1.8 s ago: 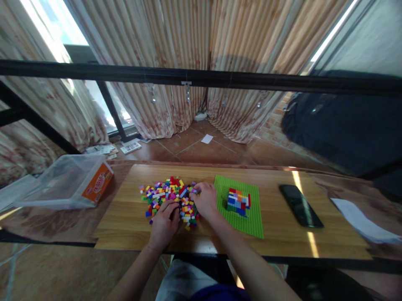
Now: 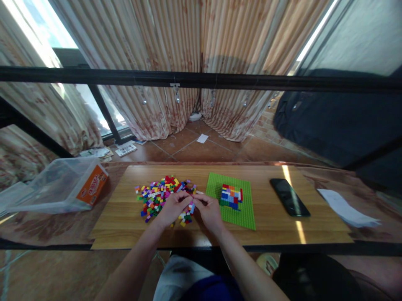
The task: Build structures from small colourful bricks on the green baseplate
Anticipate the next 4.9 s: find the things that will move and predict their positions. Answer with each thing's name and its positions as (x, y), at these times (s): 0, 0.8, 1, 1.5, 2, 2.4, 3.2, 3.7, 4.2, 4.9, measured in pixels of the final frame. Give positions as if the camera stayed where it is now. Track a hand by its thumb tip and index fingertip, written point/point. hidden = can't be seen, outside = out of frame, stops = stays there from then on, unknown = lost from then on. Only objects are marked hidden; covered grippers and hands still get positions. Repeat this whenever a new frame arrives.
long light blue brick: hidden (199, 204) (200, 204) (197, 213) (239, 209) (241, 206) (230, 199) (228, 200) (231, 199) (228, 196)
left hand: (193, 199)/(191, 204) (183, 192)/(184, 192) (189, 195)/(191, 195) (199, 205)/(197, 213) (182, 195)/(183, 195) (180, 196)/(180, 194) (200, 212)/(204, 211) unknown
right hand: (192, 200)/(190, 197) (205, 200)/(204, 197) (205, 201)/(204, 198) (202, 210)/(199, 206) (245, 212)/(244, 210) (247, 210)/(246, 209) (226, 204)/(227, 206) (228, 205)/(226, 201) (233, 207)/(231, 202) (232, 203)/(227, 203)

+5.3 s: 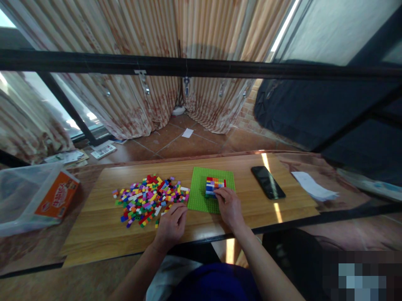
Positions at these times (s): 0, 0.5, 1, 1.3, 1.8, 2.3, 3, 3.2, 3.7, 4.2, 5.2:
left hand: (185, 212)/(189, 211) (191, 210)/(196, 202) (199, 202)/(207, 189) (198, 204)/(209, 190) (188, 205)/(195, 189) (154, 227)/(137, 207) (174, 212)/(156, 192) (175, 209)/(157, 191) (171, 210)/(163, 195) (169, 213)/(170, 210) (169, 212)/(170, 211)
right hand: (217, 193)/(212, 193) (218, 192)/(212, 192) (218, 193)/(210, 192) (218, 194)/(210, 192) (229, 201)/(222, 194) (201, 223)/(194, 220) (184, 211)/(181, 209) (188, 203)/(183, 200) (187, 202)/(182, 202) (170, 211)/(169, 210) (183, 203)/(177, 197)

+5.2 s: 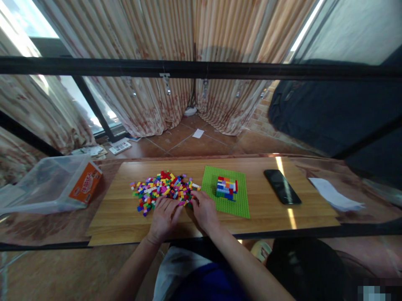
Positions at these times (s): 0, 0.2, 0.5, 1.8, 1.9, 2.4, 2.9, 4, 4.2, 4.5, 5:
small magenta brick: (182, 203) (182, 203) (181, 205) (231, 192) stops
small pale brick: hidden hidden hidden hidden hidden hidden hidden hidden hidden (198, 190) (215, 197)
right hand: (194, 199)/(188, 193) (190, 201)/(183, 196) (184, 206)/(179, 206) (233, 192)/(230, 194) (233, 193)/(230, 194) (233, 192)/(229, 194) (238, 202)/(234, 199) (194, 206)/(192, 203) (199, 199)/(195, 196) (200, 191)/(195, 189) (217, 198)/(214, 198)

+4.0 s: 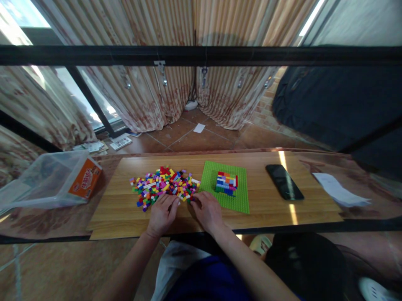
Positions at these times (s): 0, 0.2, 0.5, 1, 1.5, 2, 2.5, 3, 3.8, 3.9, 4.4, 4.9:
green baseplate with brick structure: (225, 186) (225, 186) (225, 186) (225, 186) (225, 186) (225, 186) (225, 186) (224, 183) (233, 189) (233, 190) (243, 199) (235, 203)
small pale brick: hidden hidden (197, 185) (214, 193) (237, 186) (236, 186) (234, 186) (234, 186) hidden hidden hidden hidden
right hand: (194, 201)/(191, 198) (198, 195)/(195, 192) (199, 186)/(194, 184) (216, 194)/(214, 194) (238, 185)/(235, 184) (239, 185)/(236, 185) (236, 183)/(234, 184) (239, 187)/(237, 185) (258, 198)/(249, 189) (258, 198)/(249, 190) (267, 196)/(252, 187) (247, 190)/(234, 188)

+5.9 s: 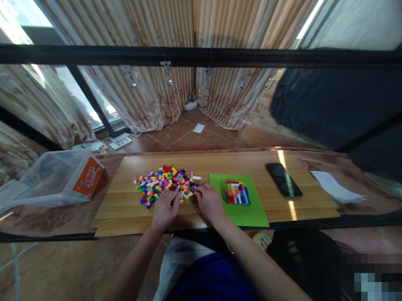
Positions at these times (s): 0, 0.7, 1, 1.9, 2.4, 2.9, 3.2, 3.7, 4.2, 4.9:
long pale pink brick: hidden (199, 190) (235, 184) stops
left hand: (180, 196)/(182, 197) (180, 196)/(182, 196) (179, 196)/(181, 195) (180, 196)/(182, 196) (180, 196)/(182, 196) (180, 196)/(181, 195) (180, 196)/(181, 195) (180, 196)/(181, 195) (172, 196)/(175, 194) (155, 197)/(144, 187)
right hand: (197, 192)/(196, 193) (200, 192)/(197, 194) (239, 185)/(237, 187) stops

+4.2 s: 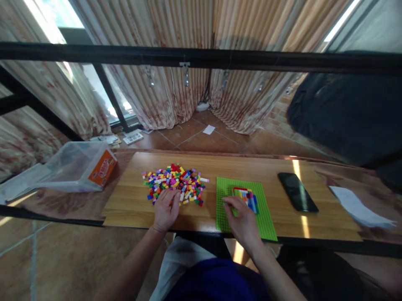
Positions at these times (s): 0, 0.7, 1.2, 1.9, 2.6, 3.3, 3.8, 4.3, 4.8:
small light blue brick: hidden hidden hidden hidden (202, 189) (254, 194) (249, 195) (249, 199) (250, 200)
left hand: (179, 195)/(182, 194) (162, 193)/(153, 183) (154, 198)/(157, 188) (155, 198)/(156, 189) (155, 196)/(156, 189) (158, 195)/(156, 188) stops
right hand: (228, 205)/(222, 201) (199, 194)/(193, 195) (186, 188)/(179, 184) (191, 188)/(190, 186) (203, 190)/(201, 185) (256, 196)/(253, 193) (251, 197)/(248, 193) (251, 201)/(248, 198) (250, 201)/(248, 196)

